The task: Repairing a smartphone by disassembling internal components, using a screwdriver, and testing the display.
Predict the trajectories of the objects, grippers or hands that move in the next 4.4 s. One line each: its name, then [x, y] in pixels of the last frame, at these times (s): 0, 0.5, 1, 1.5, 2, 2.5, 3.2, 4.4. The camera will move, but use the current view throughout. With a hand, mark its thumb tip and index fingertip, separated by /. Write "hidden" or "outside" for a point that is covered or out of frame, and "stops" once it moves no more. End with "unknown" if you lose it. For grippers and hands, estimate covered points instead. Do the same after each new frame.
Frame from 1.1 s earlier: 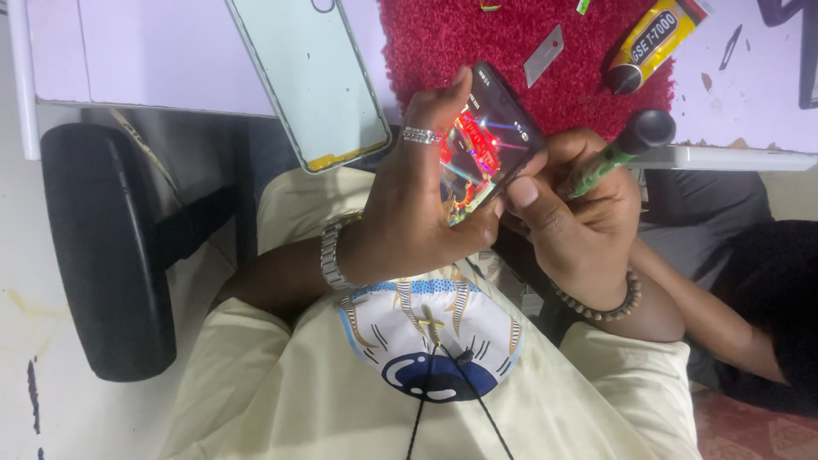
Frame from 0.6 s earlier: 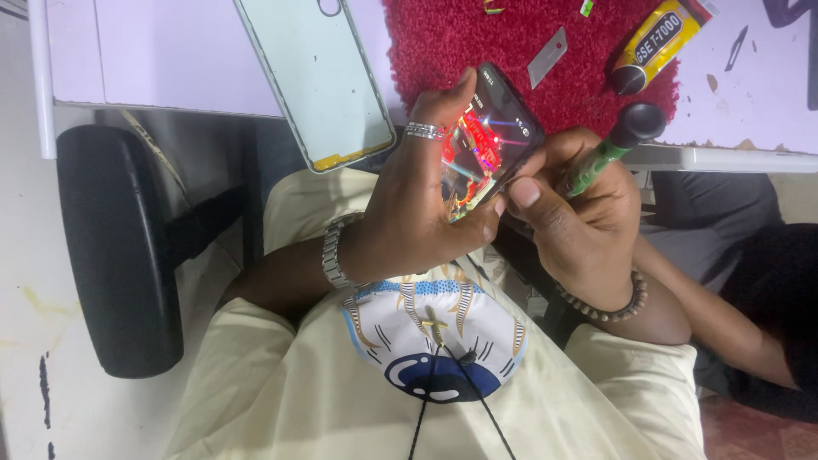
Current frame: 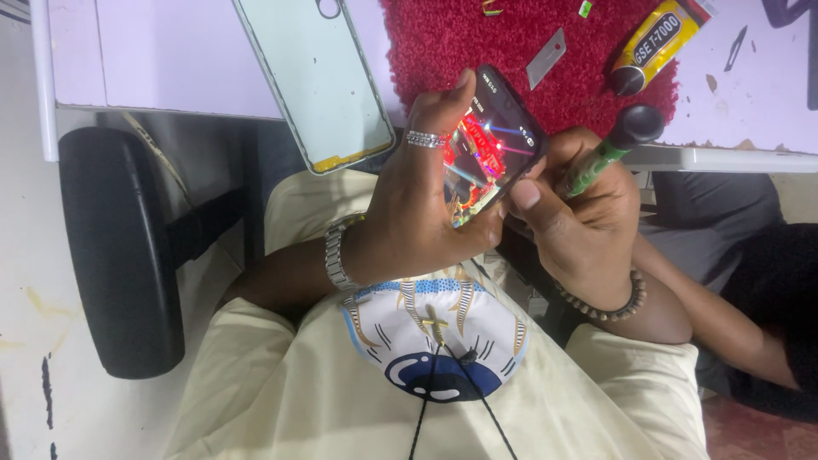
green screwdriver with black cap: [608, 152] [607, 153] [603, 151] [596, 148] [594, 148] [594, 145] [607, 139] [628, 100]
right hand: [519, 185]/[537, 174] [525, 185]/[542, 173] [524, 185]/[543, 175] [520, 184]/[540, 170] [518, 183]/[537, 172] [522, 184]/[535, 167] [535, 176]/[525, 169] [576, 143]/[560, 121]

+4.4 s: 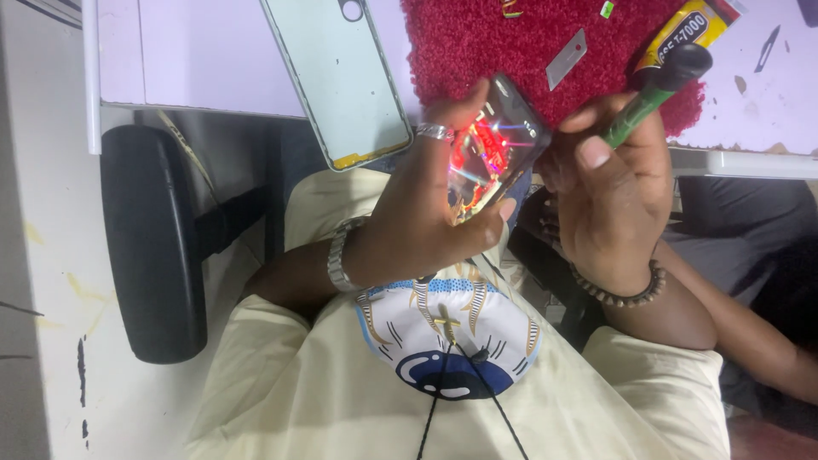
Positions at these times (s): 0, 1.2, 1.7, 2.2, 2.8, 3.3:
black smartphone: [491, 151] [467, 87] [492, 64] [457, 69] [466, 60] [398, 84]
green screwdriver with black cap: [645, 102] [589, 163] [604, 147] [522, 249] [521, 253] [607, 186]
left hand: [507, 200]/[481, 91] [361, 126]/[392, 21] [467, 177]/[426, 52] [485, 187]/[448, 66] [481, 188]/[454, 76] [433, 201]/[437, 71]
right hand: [591, 145]/[576, 124] [514, 181]/[497, 145] [525, 163]/[509, 130] [479, 222]/[488, 169] [477, 226]/[489, 175] [558, 159]/[586, 113]

